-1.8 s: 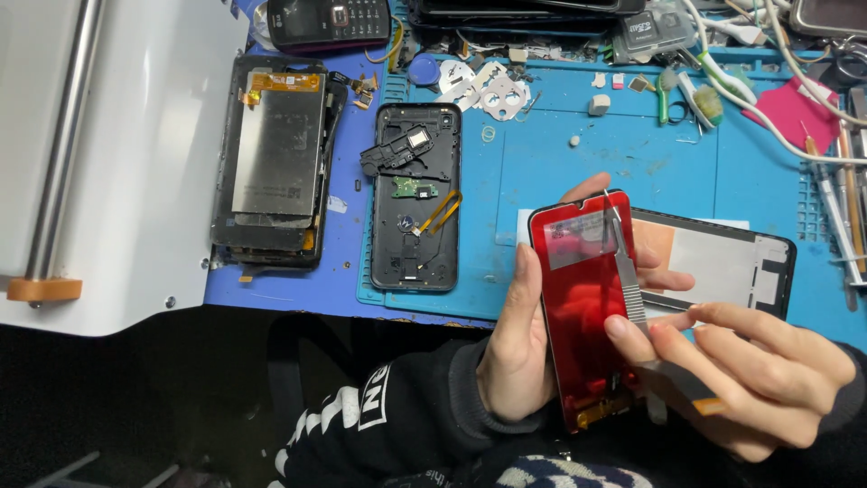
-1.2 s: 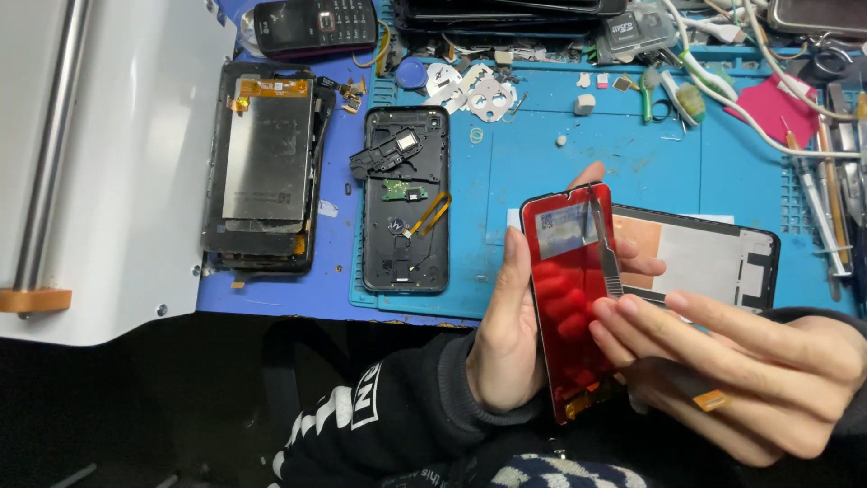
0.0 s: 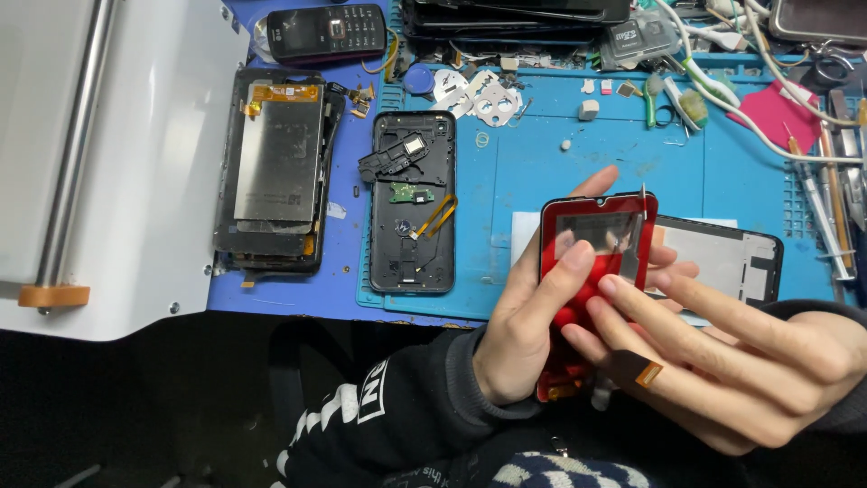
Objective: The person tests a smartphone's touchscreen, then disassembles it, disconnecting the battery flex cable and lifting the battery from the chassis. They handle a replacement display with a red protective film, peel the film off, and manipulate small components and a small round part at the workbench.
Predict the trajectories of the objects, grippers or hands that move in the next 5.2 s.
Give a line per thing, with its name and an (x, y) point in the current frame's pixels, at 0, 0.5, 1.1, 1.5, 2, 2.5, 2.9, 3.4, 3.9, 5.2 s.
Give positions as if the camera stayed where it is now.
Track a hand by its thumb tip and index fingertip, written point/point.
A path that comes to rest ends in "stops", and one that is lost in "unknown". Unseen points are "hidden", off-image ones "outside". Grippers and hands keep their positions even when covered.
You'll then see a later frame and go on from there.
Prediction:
replacement phone display with flex cable: (591, 294) (594, 303) (586, 305) (588, 305) (576, 293) (591, 289) (588, 288) (578, 288) (595, 275) (428, 264)
red protective film: (585, 298) (590, 303) (580, 306) (581, 308) (576, 295) (604, 289) (616, 285) (590, 288) (606, 276) (500, 335)
metal scalpel: (626, 268) (617, 297) (600, 308) (598, 319) (748, 312) (698, 232) (679, 263) (635, 266) (698, 244) (653, 394)
left hand: (573, 240)/(607, 174) (602, 250)/(611, 186) (584, 245)/(611, 202) (585, 238)/(609, 228) (561, 217)/(594, 205) (578, 232)/(599, 224) (581, 226)/(602, 212) (568, 218)/(588, 195) (564, 224)/(603, 205) (351, 262)/(441, 207)
right hand: (646, 357)/(576, 321) (633, 399)/(566, 353) (628, 400)/(573, 351) (613, 393)/(572, 355) (713, 385)/(644, 378) (633, 239)/(641, 174) (660, 168)/(641, 186) (644, 242)/(629, 197) (641, 207)/(640, 199) (596, 420)/(561, 372)

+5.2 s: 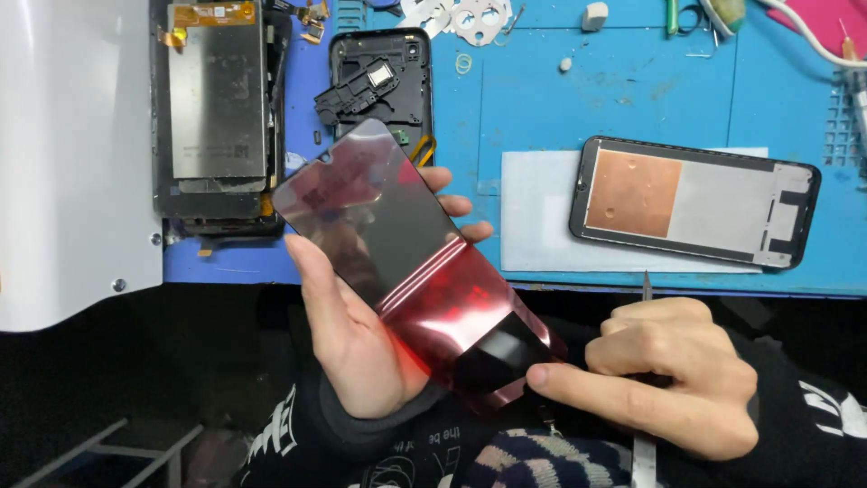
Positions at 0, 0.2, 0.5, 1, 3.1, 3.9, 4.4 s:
replacement phone display with flex cable: (379, 237) (348, 199) (329, 164) (318, 167) (259, 196) (344, 171) (371, 165)
red protective film: (467, 319) (486, 318) (518, 308) (546, 308) (508, 334) (565, 262) (590, 241)
metal scalpel: (645, 380) (673, 378) (716, 375) (753, 382) hidden (757, 379) (713, 378)
left hand: (279, 242)/(393, 164) (249, 220)/(368, 145) (223, 195)/(319, 91) (199, 184)/(267, 86) (151, 347)/(291, 87) (303, 288)/(351, 92) (308, 271)/(351, 85)
right hand: (579, 404)/(539, 358) (606, 421)/(573, 373) (652, 434)/(619, 368) (712, 405)/(652, 349) unknown

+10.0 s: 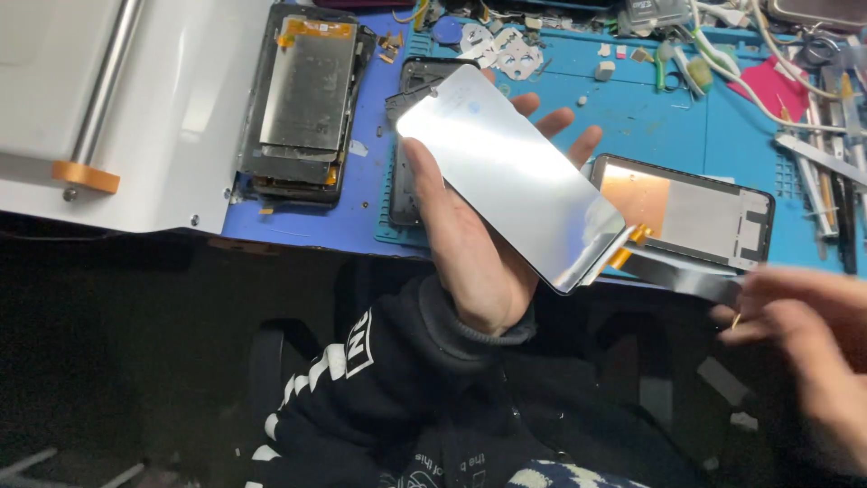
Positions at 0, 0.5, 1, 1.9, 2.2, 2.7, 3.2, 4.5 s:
replacement phone display with flex cable: (511, 176) (522, 184) (504, 195) (686, 263) (631, 296) (595, 303) (624, 227) (436, 177)
left hand: (401, 151)/(490, 89) (431, 166)/(493, 81) (412, 208)/(456, 89) (553, 226)/(599, 188) (620, 204)/(599, 228) (588, 224)/(581, 228) (591, 274)/(520, 121) (410, 242)/(411, 115)
right hand: (780, 300)/(750, 279) (647, 254)/(593, 255) (614, 247)/(589, 230) (725, 163)/(725, 158) (645, 215)/(637, 193) (639, 219)/(618, 208) (755, 210)/(736, 180) (689, 269)/(714, 167)

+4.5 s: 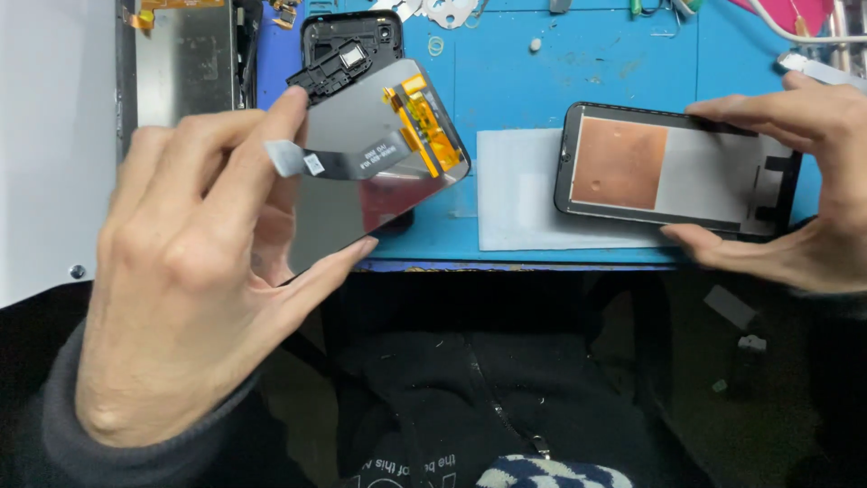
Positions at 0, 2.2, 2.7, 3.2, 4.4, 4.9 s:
replacement phone display with flex cable: (359, 169) (521, 78) stops
phone midframe with copper patch: (677, 172) hidden hidden (620, 257) (582, 195) (597, 166)
tiny thin earpiece mesh strip: hidden hidden hidden hidden (511, 174) (357, 181)
left hand: (340, 256)/(293, 99) outside outside outside (471, 194)/(472, 171) (354, 184)/(337, 177)

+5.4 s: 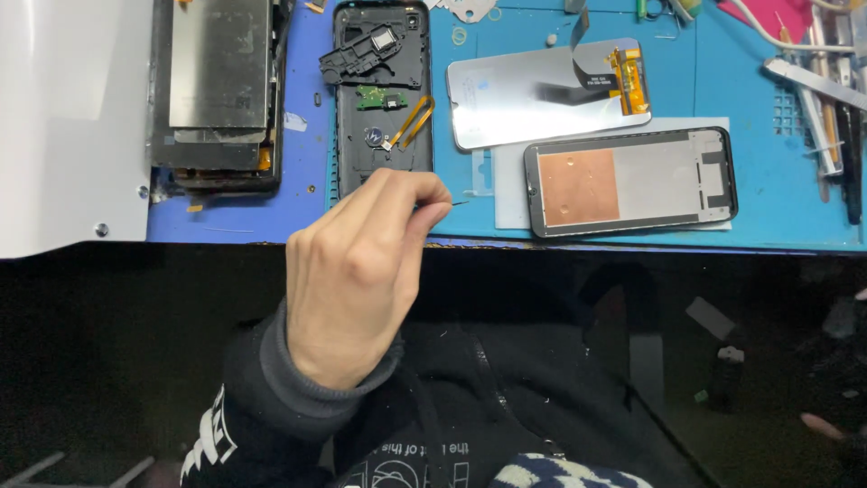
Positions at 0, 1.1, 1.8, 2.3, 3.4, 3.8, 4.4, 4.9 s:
tiny thin earpiece mesh strip: (459, 203) (587, 193) (553, 195) (580, 193) (544, 162) (552, 147) (576, 143) (591, 138)
left hand: (436, 205)/(425, 195) (459, 134)/(466, 128) (523, 181)/(506, 195) (464, 220)/(448, 221) (514, 150)/(517, 145) (537, 141)/(539, 127) (526, 123)/(525, 117) (389, 291)/(356, 312)
right hand: (770, 375)/(760, 365) (619, 171)/(615, 182) (584, 191)/(593, 210) (611, 171)/(623, 192) (574, 179)/(579, 175) (579, 153)/(568, 150) (602, 148)/(599, 153) (624, 121)/(625, 159)

